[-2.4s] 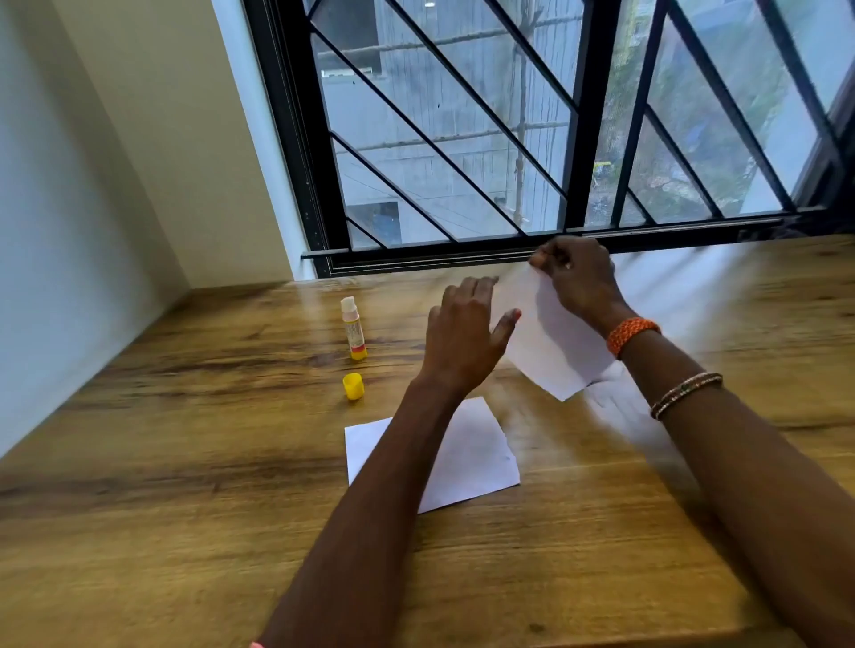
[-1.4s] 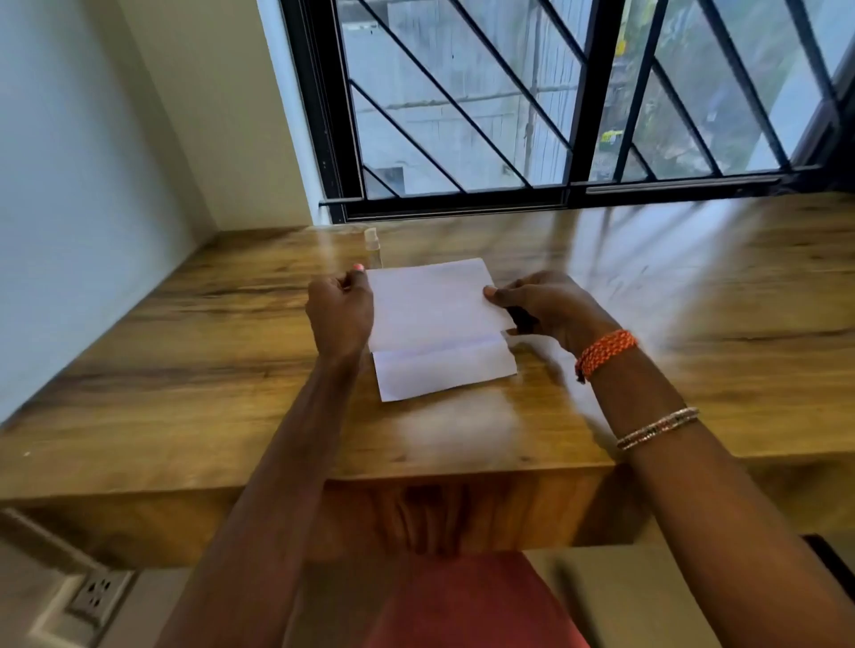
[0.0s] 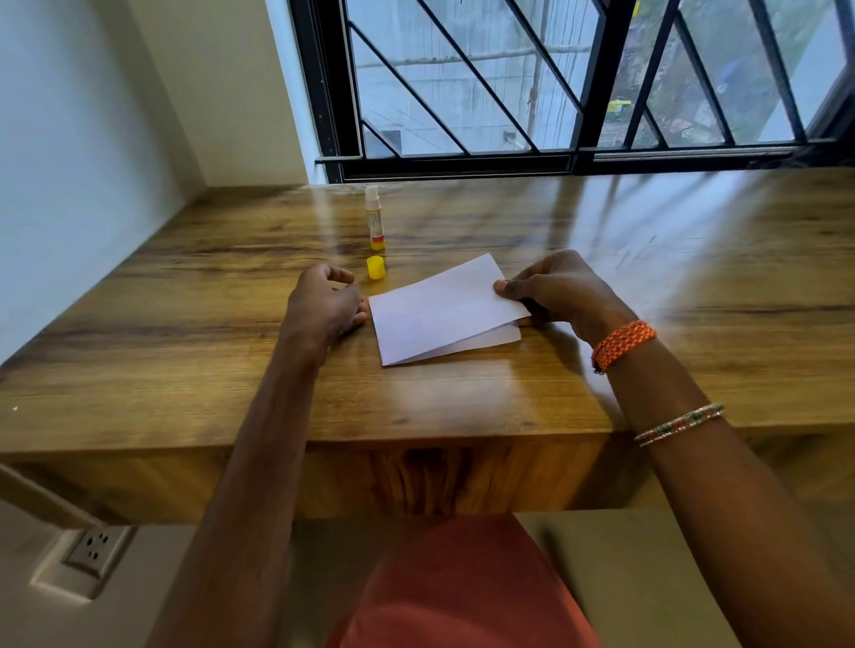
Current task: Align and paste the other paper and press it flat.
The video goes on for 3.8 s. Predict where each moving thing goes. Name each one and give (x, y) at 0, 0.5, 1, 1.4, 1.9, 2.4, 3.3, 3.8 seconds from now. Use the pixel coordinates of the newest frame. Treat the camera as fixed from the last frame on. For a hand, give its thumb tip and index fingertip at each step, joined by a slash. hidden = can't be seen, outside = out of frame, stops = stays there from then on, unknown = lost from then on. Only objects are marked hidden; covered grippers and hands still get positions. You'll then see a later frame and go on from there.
left hand: (353, 286)/(349, 271) (416, 326)/(408, 289) (408, 330)/(407, 294) (404, 330)/(405, 295) (392, 335)/(393, 290) (398, 328)/(392, 291) (407, 333)/(390, 291) (411, 335)/(405, 290)
right hand: (495, 288)/(505, 295) (497, 289)/(506, 300) (494, 293)/(506, 300) (494, 303)/(519, 286) (374, 314)/(400, 287) (447, 303)/(478, 278) (507, 344)/(499, 313) (405, 354)/(415, 318)

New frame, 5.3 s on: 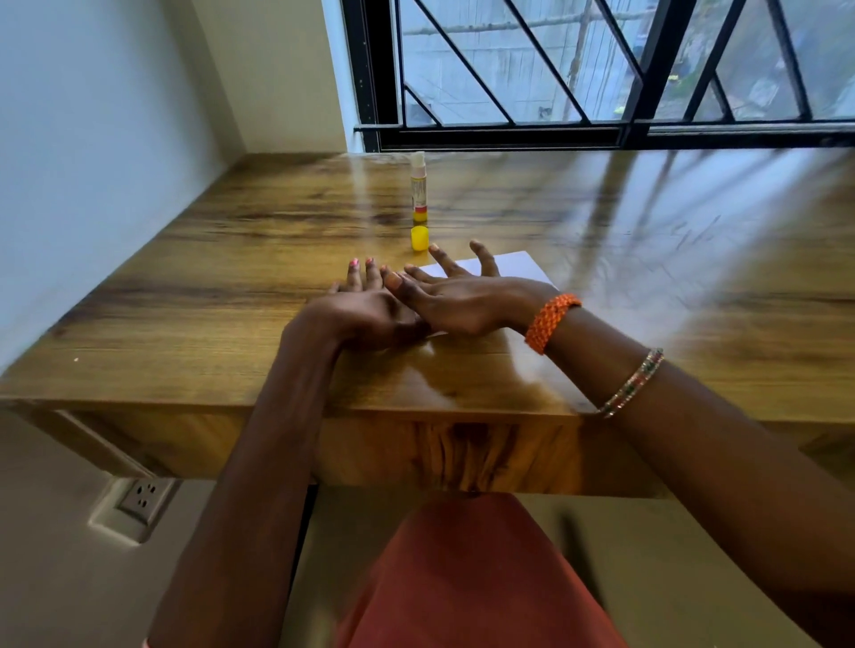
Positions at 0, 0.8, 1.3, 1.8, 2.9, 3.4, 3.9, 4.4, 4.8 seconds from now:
white paper sheet: (492, 273) (469, 294) (461, 309) (468, 312) (484, 273) (503, 246) (502, 256) (526, 245) (504, 259)
left hand: (432, 325)/(396, 265) (433, 291)/(410, 263) (403, 263)/(398, 261) (413, 258)/(410, 249) (400, 231)/(390, 205) (408, 222)/(399, 200) (439, 232)/(453, 236) (445, 248)/(466, 228) (422, 228)/(447, 223)
right hand: (392, 283)/(387, 269) (425, 267)/(419, 254) (421, 263)/(420, 244) (421, 266)/(425, 249) (521, 235)/(537, 244) (520, 234)/(529, 221) (533, 249)/(538, 230) (461, 260)/(485, 194) (543, 234)/(552, 227)

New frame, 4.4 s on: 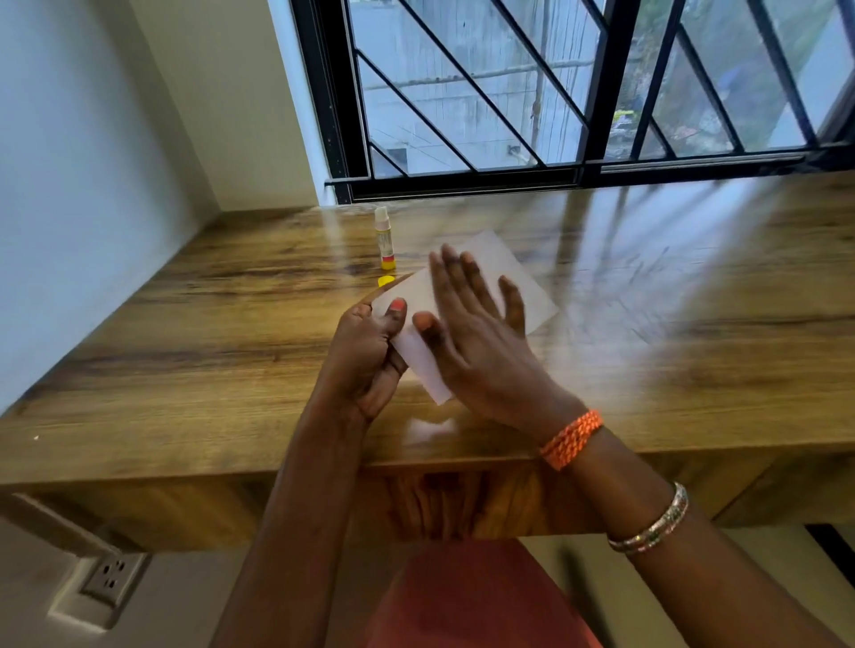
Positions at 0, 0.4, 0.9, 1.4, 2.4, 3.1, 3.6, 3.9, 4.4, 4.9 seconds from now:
white paper sheet: (465, 305) (449, 317) (445, 258) (449, 261) (480, 300) (456, 325) (466, 361) (457, 345) (533, 353) (550, 370)
left hand: (406, 299)/(424, 280) (382, 283)/(406, 276) (407, 296)/(415, 285) (403, 297)/(410, 276) (444, 319)/(446, 293) (396, 288)/(412, 305) (406, 279)/(425, 328) (350, 292)/(375, 335) (464, 300)/(479, 323) (521, 341)/(523, 308)
right hand: (418, 312)/(439, 247) (498, 280)/(505, 274) (511, 264)/(524, 255) (563, 270)/(557, 263) (492, 293)/(566, 227) (506, 292)/(510, 293) (437, 265)/(436, 281) (545, 271)/(530, 282) (570, 308)/(595, 250) (535, 335)/(534, 304)

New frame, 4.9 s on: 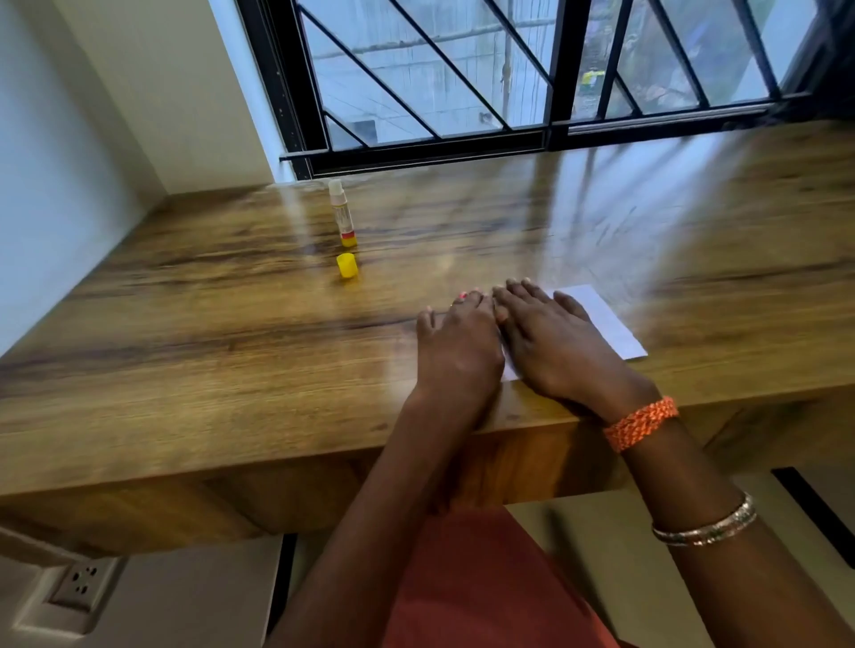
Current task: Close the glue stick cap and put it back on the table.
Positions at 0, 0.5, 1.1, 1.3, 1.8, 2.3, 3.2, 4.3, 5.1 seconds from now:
glue stick: (342, 214) (342, 214) (342, 214) (345, 210) (390, 181) (401, 180) (392, 168) (386, 160) (388, 162)
left hand: (486, 313)/(487, 280) (468, 326)/(429, 287) (352, 214)/(309, 217) (361, 211)/(340, 211) (395, 193)/(400, 173) (419, 162)/(409, 182) (397, 159)/(401, 166) stops
right hand: (499, 307)/(498, 275) (525, 309)/(556, 277) (409, 204)/(395, 209) (415, 198)/(404, 204) (406, 210)/(404, 209) (431, 212)/(442, 183) (409, 192)/(425, 167) (418, 158)/(422, 166) (402, 173)/(420, 163)

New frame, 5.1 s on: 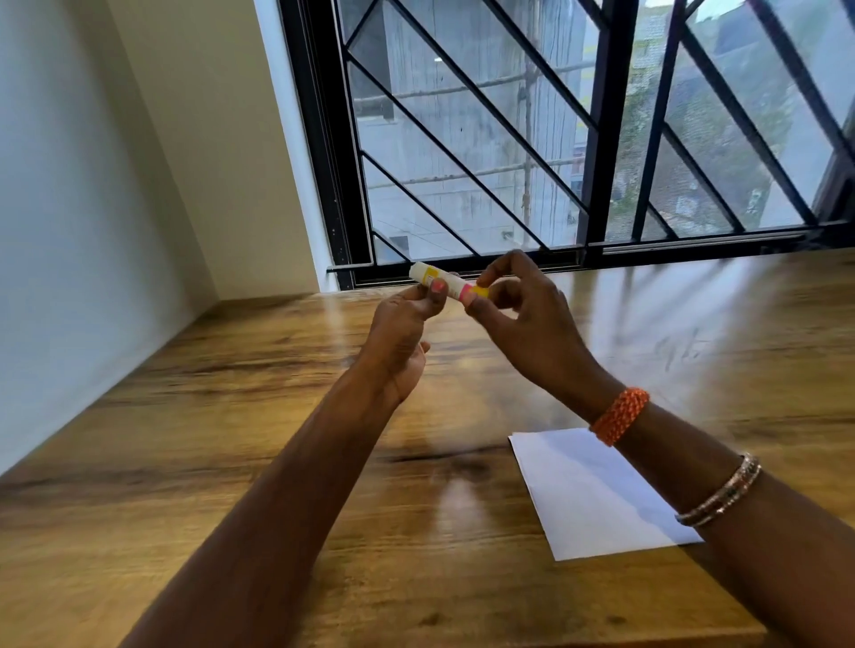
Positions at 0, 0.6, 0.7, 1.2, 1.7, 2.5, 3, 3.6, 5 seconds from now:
left hand: (450, 280)/(455, 279) (454, 277)/(460, 283) (451, 279)/(456, 282) (451, 278)/(450, 287) (454, 277)/(467, 278) (444, 266)/(461, 272) (445, 265)/(451, 283) (450, 271)/(466, 264) (458, 280)/(473, 286)
right hand: (461, 293)/(480, 284) (484, 308)/(468, 284) (469, 303)/(474, 283) (463, 298)/(475, 293) (471, 274)/(484, 287) (482, 281)/(466, 306) (457, 306)/(473, 297) (473, 289)/(471, 294) (479, 289)/(468, 299)

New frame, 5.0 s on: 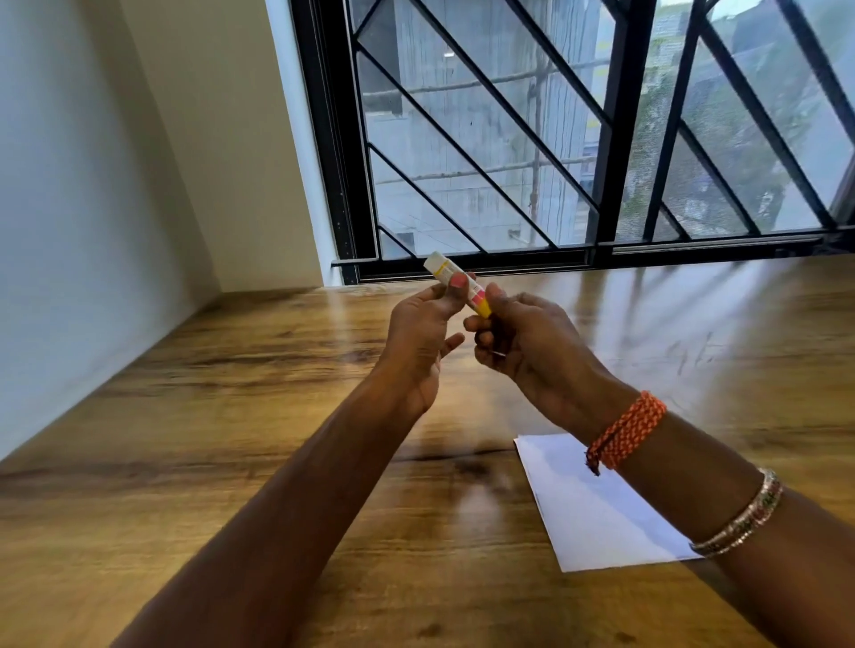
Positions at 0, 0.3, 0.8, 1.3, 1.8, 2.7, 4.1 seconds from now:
white paper sheet: (608, 505) (608, 505) (608, 505) (608, 505) (608, 505) (608, 505) (628, 490)
glue stick: (458, 283) (455, 281) (456, 283) (356, 311) (382, 325) (408, 339) (427, 389)
yellow glue stick cap: hidden hidden hidden (390, 381) (429, 340) (436, 330) (427, 349)
left hand: (465, 276)/(480, 283) (462, 264)/(467, 285) (460, 269)/(455, 288) (364, 296)/(359, 303) (407, 327)/(392, 313) (412, 336)/(414, 319) (428, 378)/(437, 370)
right hand: (487, 285)/(475, 296) (469, 297)/(491, 295) (482, 301)/(483, 289) (383, 385)/(393, 352) (404, 346)/(420, 340) (428, 334)/(423, 329) (523, 435)/(526, 443)

